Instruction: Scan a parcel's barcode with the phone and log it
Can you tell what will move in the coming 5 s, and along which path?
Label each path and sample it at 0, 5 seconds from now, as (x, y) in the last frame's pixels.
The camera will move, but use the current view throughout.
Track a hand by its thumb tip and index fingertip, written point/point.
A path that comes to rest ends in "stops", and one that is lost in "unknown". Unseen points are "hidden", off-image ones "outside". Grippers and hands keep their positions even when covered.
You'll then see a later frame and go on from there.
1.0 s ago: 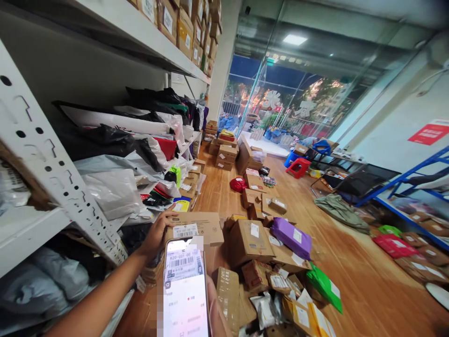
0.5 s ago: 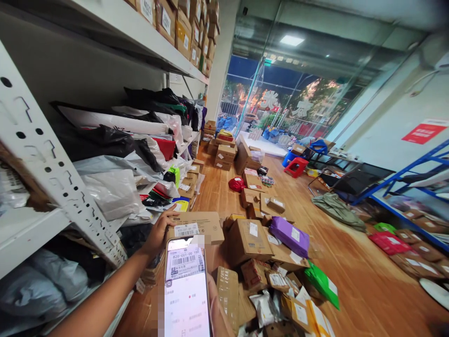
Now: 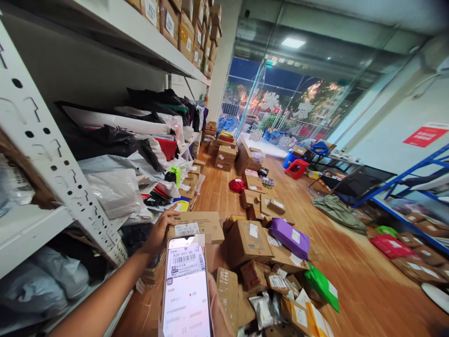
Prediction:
left hand: (178, 231)/(175, 226) (137, 239)/(109, 208)

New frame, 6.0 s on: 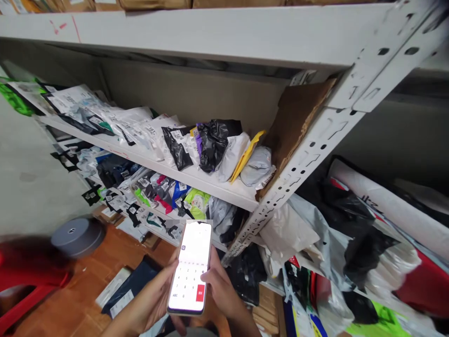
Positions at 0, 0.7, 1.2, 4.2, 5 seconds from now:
smartphone with lit screen: (191, 267) (183, 253) (180, 252) (263, 296) (251, 289)
left hand: (183, 260)/(183, 241) (172, 246)/(178, 229) (162, 277)/(177, 233) unknown
right hand: (203, 278)/(199, 241) (183, 260)/(191, 232) (190, 263)/(188, 231) (295, 310)/(274, 277) unknown

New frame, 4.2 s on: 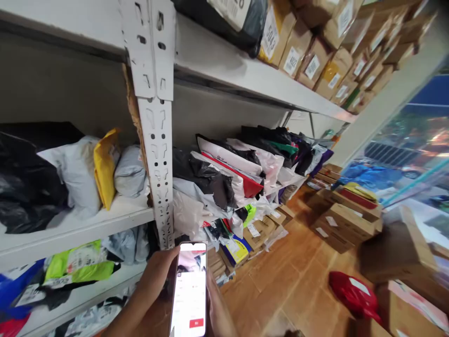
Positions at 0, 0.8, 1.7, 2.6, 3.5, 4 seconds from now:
smartphone with lit screen: (189, 291) (184, 291) (180, 291) (184, 293) (182, 293) (180, 290)

